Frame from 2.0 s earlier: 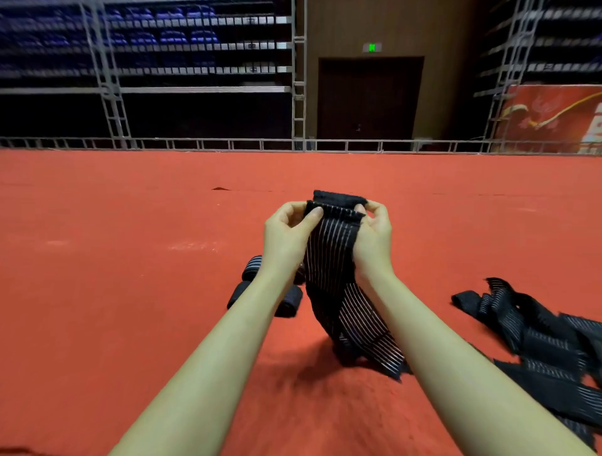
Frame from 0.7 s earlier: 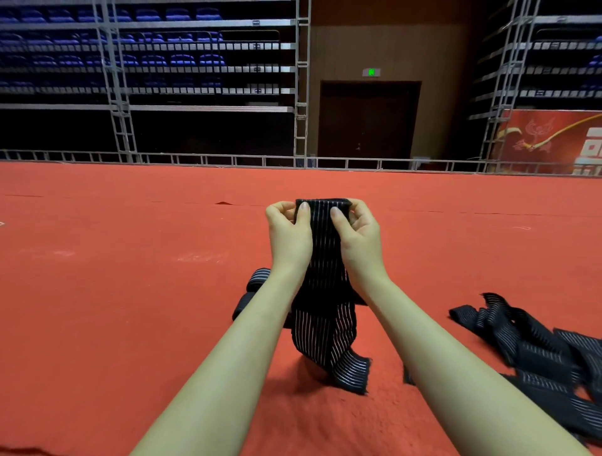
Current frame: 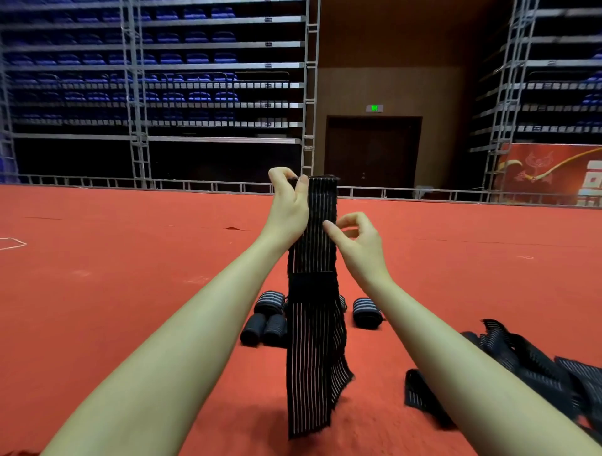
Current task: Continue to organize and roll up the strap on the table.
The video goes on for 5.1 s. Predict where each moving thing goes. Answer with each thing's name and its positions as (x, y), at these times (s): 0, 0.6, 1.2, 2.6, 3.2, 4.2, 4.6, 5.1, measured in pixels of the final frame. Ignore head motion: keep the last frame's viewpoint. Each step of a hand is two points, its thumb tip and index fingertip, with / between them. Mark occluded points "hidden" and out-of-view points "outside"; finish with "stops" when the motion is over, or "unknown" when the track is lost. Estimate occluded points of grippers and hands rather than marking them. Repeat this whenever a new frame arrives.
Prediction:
black striped doubled strap: (314, 296) (317, 295) (307, 304) (341, 372) (338, 400) stops
left hand: (301, 175)/(295, 177) (300, 184)/(294, 181) (287, 222)/(294, 207) (320, 279)/(326, 271) (312, 331)/(321, 315) (314, 346)/(319, 335) (317, 338)/(322, 341) (312, 341)/(312, 331)
right hand: (325, 223)/(336, 227) (324, 242)/(334, 250) (325, 288)/(328, 277) (343, 272)/(335, 275) (336, 322)/(331, 317) (336, 340)/(334, 333) (335, 342)/(334, 334) (327, 347)/(337, 330)

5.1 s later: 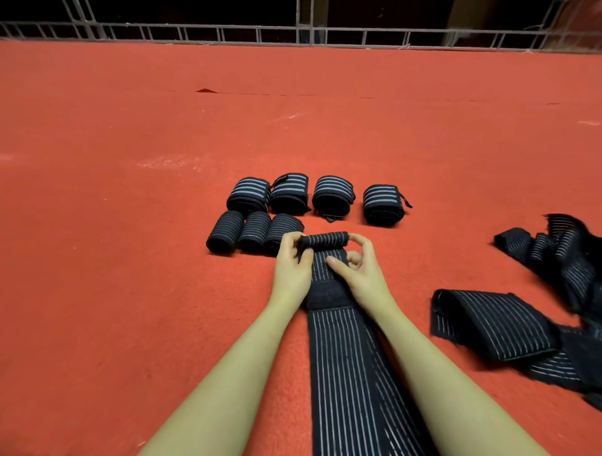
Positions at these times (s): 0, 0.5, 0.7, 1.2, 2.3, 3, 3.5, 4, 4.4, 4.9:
black striped doubled strap: (339, 324) (341, 321) (339, 319) (337, 318) (331, 324) (338, 332) (340, 346) (335, 344) (343, 352) (346, 346)
left hand: (307, 252)/(308, 239) (311, 256)/(318, 241) (309, 257)/(315, 245) (306, 243)/(311, 236) (320, 254)/(313, 238) (341, 327)/(332, 311) (325, 427)/(337, 377) (321, 409)/(324, 387) (326, 370)/(339, 356) (341, 396)/(355, 396)
right hand: (328, 260)/(343, 237) (338, 255)/(339, 228) (341, 249)/(335, 242) (336, 253)/(331, 240) (340, 258)/(338, 242) (359, 313)/(363, 317) (372, 431)/(362, 392) (349, 415)/(359, 423) (353, 424)/(357, 431) (369, 358)/(362, 362)

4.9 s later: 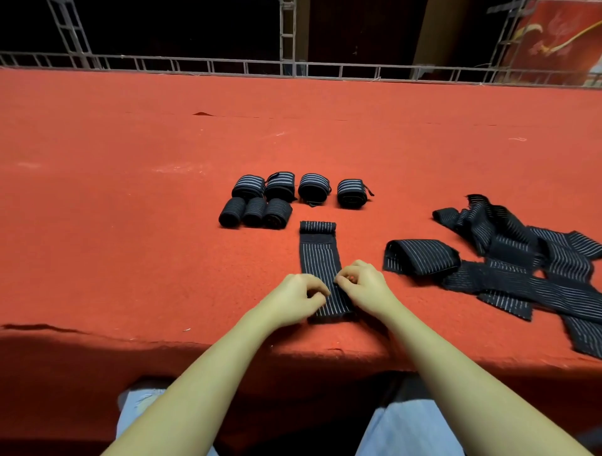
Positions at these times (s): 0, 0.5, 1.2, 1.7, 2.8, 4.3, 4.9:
black striped doubled strap: (322, 268) (323, 275) (322, 272) (323, 271) (324, 281) (319, 260) (315, 252)
left hand: (319, 294)/(328, 296) (304, 238)/(295, 226) (304, 231)/(300, 224) (307, 234)/(307, 226) (315, 261)/(311, 251) (309, 251)/(304, 237) (304, 247)/(298, 235)
right hand: (338, 278)/(334, 283) (336, 233)/(342, 225) (325, 233)/(322, 225) (326, 238)/(323, 226) (331, 254)/(327, 249) (325, 254)/(322, 237) (318, 255)/(316, 238)

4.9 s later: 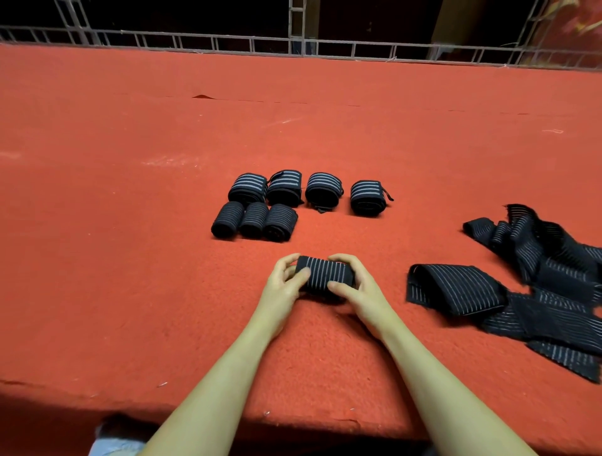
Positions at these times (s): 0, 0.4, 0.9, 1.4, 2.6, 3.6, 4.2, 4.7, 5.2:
black striped doubled strap: (325, 276) (321, 262) (312, 213) (309, 220) stops
black striped elastic strap: (456, 289) (456, 289) (456, 289) (456, 289) (401, 271) (310, 283) (306, 276) (312, 269) (310, 269)
left hand: (312, 273)/(305, 255) (314, 256)/(301, 250) (305, 209)/(304, 201) (304, 216)/(304, 200) (395, 256)/(399, 250) (294, 285)/(298, 254) (298, 287)/(294, 258) (291, 285)/(293, 260) (283, 291)/(286, 288)
right hand: (329, 285)/(327, 262) (330, 262)/(334, 252) (310, 214)/(324, 207) (318, 216)/(321, 216) (419, 241)/(411, 240) (311, 293)/(320, 263) (319, 278)/(321, 280) (315, 283)/(317, 290) (340, 263)/(334, 262)

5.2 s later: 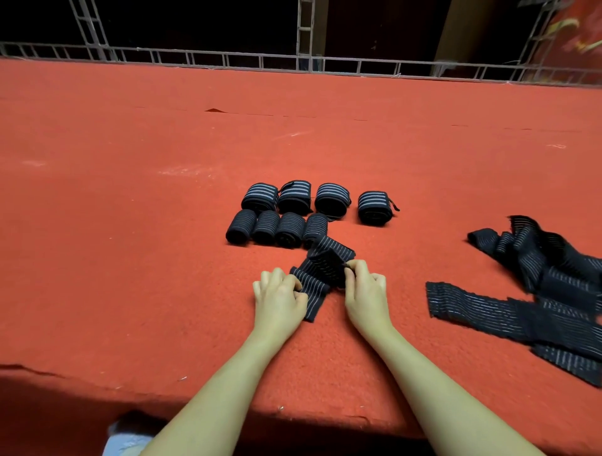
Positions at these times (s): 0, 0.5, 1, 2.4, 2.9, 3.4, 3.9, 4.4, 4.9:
black striped elastic strap: (320, 275) (323, 277) (320, 275) (334, 247) (323, 250) (321, 257) (323, 256) (333, 239) (374, 180)
black striped elastic strap: (531, 322) (531, 322) (567, 332) (390, 257) (367, 277) (363, 285) (358, 275) (360, 251) (379, 188)
left hand: (294, 295)/(297, 292) (336, 225)/(332, 224) (378, 257)/(376, 262) (356, 144)/(360, 137) (336, 152)/(340, 143) (338, 165)/(349, 152) (335, 172)/(345, 165) (339, 94)/(347, 95) outside
right hand: (349, 269)/(343, 268) (354, 207)/(342, 206) (430, 293)/(433, 286) (385, 114)/(398, 118) (360, 144)/(366, 142) (355, 151)/(364, 148) (350, 153)/(366, 132) (400, 65)/(376, 102) outside

